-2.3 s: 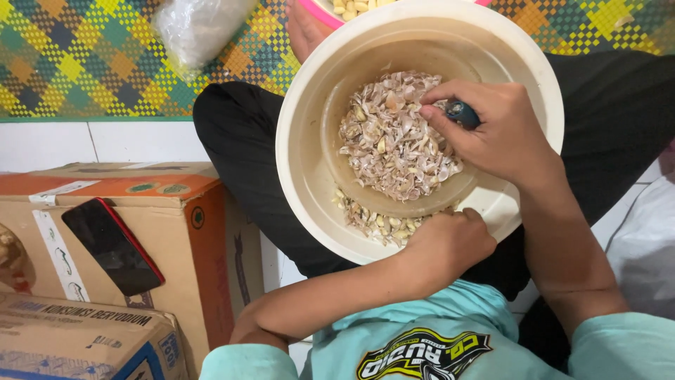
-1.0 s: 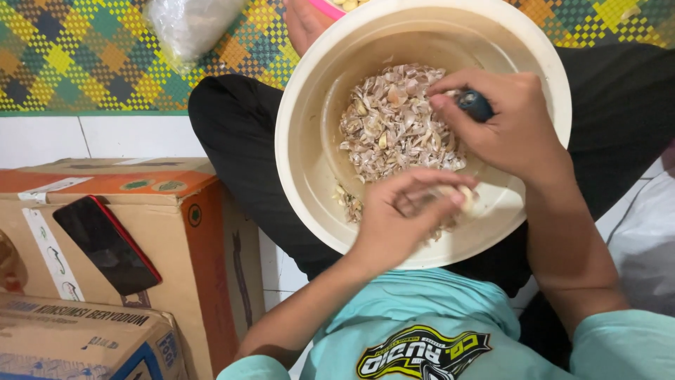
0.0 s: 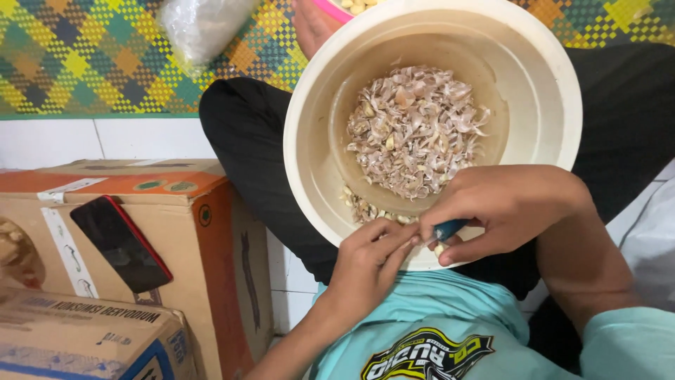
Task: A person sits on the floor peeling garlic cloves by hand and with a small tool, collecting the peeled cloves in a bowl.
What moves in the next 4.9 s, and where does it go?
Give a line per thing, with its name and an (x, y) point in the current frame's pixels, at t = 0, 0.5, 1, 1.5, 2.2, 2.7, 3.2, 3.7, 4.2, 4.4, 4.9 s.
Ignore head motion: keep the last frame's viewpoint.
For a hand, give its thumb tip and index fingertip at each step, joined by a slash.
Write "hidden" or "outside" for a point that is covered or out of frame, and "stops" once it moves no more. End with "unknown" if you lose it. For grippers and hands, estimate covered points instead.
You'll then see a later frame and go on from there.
small knife with dark blue handle: (449, 228) (451, 226) (450, 225) (450, 230) (527, 123) (518, 125) (476, 116) (466, 122) (467, 129) (472, 133) (479, 134)
garlic clove: (440, 250) (444, 248) (441, 246) (447, 256) (466, 109) (454, 107) (437, 101) (437, 104) (440, 113) (439, 115) (442, 120)
left hand: (409, 242)/(421, 227) (392, 247)/(417, 234) (382, 242)/(394, 208) (383, 220)/(385, 208) (455, 104)/(469, 98) (448, 117)/(457, 88) (428, 107)/(432, 90) (425, 107)/(430, 92) (429, 117)/(429, 101) (433, 116)/(413, 80) (440, 118)/(423, 65)
right hand: (441, 267)/(434, 253) (442, 265)/(448, 252) (442, 264)/(447, 250) (454, 279)/(443, 250) (460, 113)/(485, 104) (454, 107)/(470, 101) (462, 118)/(475, 96) (451, 122)/(455, 103) (450, 127)/(452, 110) (455, 127)/(456, 112) (462, 124)/(459, 114)

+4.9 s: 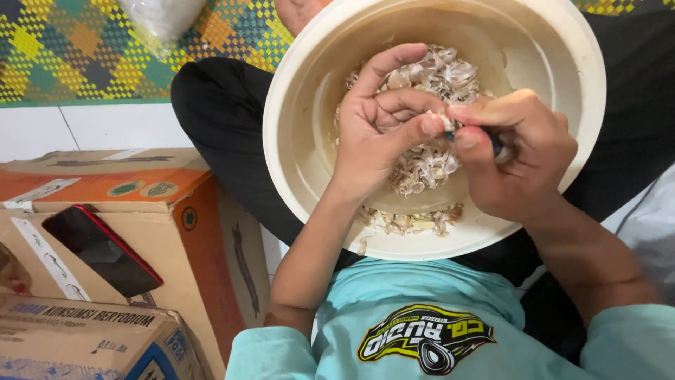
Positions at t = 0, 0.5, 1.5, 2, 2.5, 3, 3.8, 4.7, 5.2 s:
small knife with dark blue handle: (485, 139) (496, 136) (486, 124) (477, 129) stops
garlic clove: (443, 121) (444, 110) (429, 98) (428, 92) (427, 87) (430, 86) stops
left hand: (440, 122)/(421, 52) (435, 113)/(432, 93) (423, 113)/(424, 78) (424, 108)/(419, 63) (424, 105)/(413, 79) (427, 105)/(418, 81) (427, 106)/(420, 84) (432, 108)/(416, 69) (431, 108)/(418, 67)
right hand: (466, 130)/(463, 114) (465, 119)/(463, 104) (460, 119)/(494, 33) (444, 119)/(456, 96) (446, 109)/(449, 94) (450, 106)/(453, 89) (448, 109)/(451, 90) (451, 104)/(452, 88) (455, 102)/(450, 92)

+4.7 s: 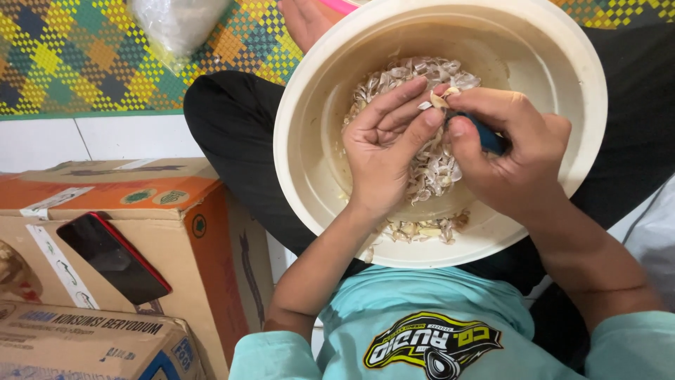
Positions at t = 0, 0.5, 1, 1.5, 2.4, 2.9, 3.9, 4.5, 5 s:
small knife with dark blue handle: (484, 135) (484, 136) (490, 129) (492, 136) (498, 133) (472, 130) (502, 143) (512, 125) (477, 142)
garlic clove: (439, 99) (440, 100) (439, 105) (442, 109) (440, 111) (450, 115) (450, 115) (429, 96) (415, 90)
left hand: (439, 119)/(422, 81) (438, 118)/(425, 79) (435, 115)/(425, 77) (446, 118)/(397, 52) (439, 118)/(409, 82) (447, 127)/(403, 90) (447, 129)/(421, 70) (426, 114)/(426, 79) (411, 109)/(406, 73)
right hand: (457, 114)/(458, 99) (461, 112)/(456, 103) (464, 110)/(473, 83) (457, 106)/(449, 86) (466, 107)/(454, 81) (471, 112)/(449, 102) (469, 119)/(455, 108) (482, 120)/(472, 121) (432, 123)/(436, 107)

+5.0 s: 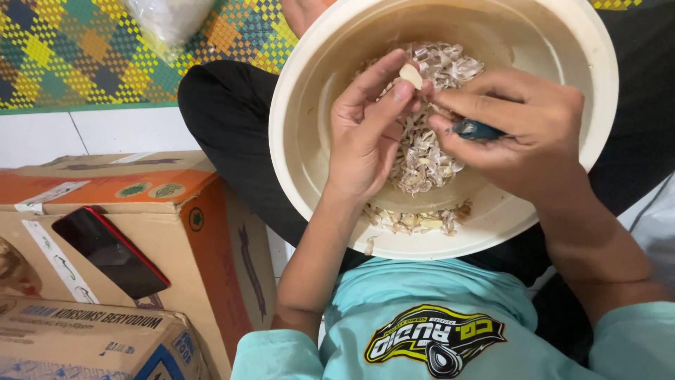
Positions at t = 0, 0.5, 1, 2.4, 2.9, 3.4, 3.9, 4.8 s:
small knife with dark blue handle: (477, 130) (475, 118) (480, 128) (495, 118) (499, 125) (463, 112) (494, 124) (493, 116)
garlic clove: (411, 76) (434, 92) (433, 93) (437, 87) (438, 91) (436, 87) (436, 95) (413, 90)
left hand: (408, 95)/(402, 57) (428, 107)/(427, 72) (424, 106)/(427, 71) (433, 107)/(420, 64) (437, 106)/(407, 64) (435, 102)/(404, 63) (432, 105)/(409, 92) (414, 105)/(404, 78)
right hand: (430, 110)/(434, 93) (455, 107)/(452, 74) (449, 109)/(445, 84) (467, 95)/(466, 64) (460, 91)/(449, 81) (466, 92)/(468, 46) (456, 93)/(447, 83) (440, 102)/(455, 120)

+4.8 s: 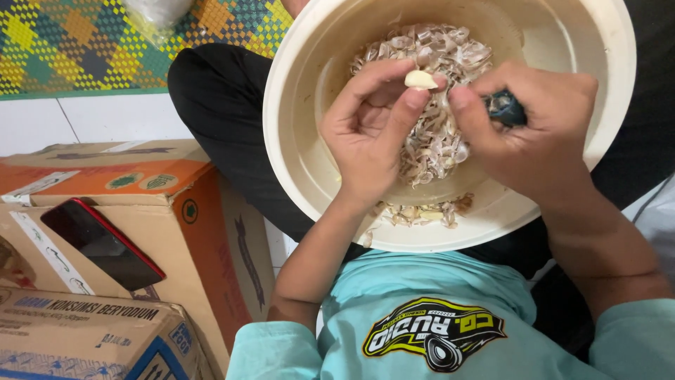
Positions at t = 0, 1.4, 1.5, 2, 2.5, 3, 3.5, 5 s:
small knife with dark blue handle: (505, 109) (552, 88) (540, 116) (477, 165) (477, 162) (534, 155) (603, 219) (534, 211)
clear plastic bowl of garlic skins: (424, 106) (424, 106) (424, 106) (423, 138) (418, 103) (437, 96) (427, 101) (427, 101)
right hand: (449, 92)/(464, 112) (491, 61)/(496, 59) (494, 90)/(503, 88) (449, 161)/(451, 144) (448, 155)/(479, 174) (497, 132)/(523, 143) (638, 191)/outside (523, 180)/(541, 164)

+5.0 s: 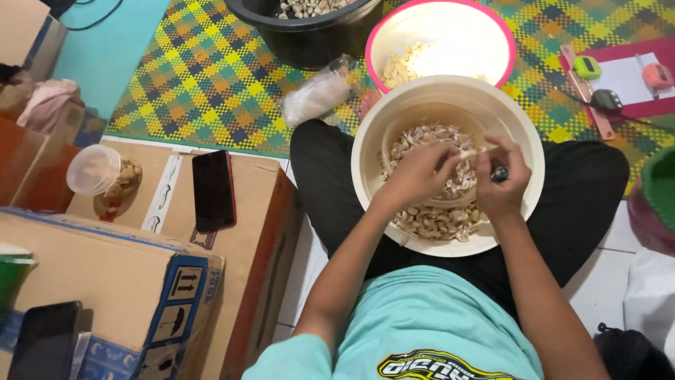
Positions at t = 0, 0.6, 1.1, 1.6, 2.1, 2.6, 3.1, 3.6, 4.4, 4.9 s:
small knife with dark blue handle: (499, 174) (483, 172) (488, 170) (487, 166) (484, 166) (492, 170) (492, 171) (493, 170) (488, 173) (494, 172)
left hand: (460, 165)/(460, 164) (458, 144)/(463, 149) (459, 144)/(464, 139) (459, 145)/(462, 140) (461, 145)/(464, 141) (468, 150)/(470, 140) (467, 150)/(468, 141) (467, 151)/(470, 142) (467, 152)/(474, 140) (464, 154)/(468, 141)
right hand: (488, 151)/(493, 138) (460, 154)/(464, 148) (476, 165)/(478, 142) (474, 155)/(479, 145) (473, 155)/(470, 143) (478, 153)/(474, 141) (475, 153)/(473, 142) (478, 152)/(473, 144) (471, 156)/(466, 150) (480, 153)/(483, 138)

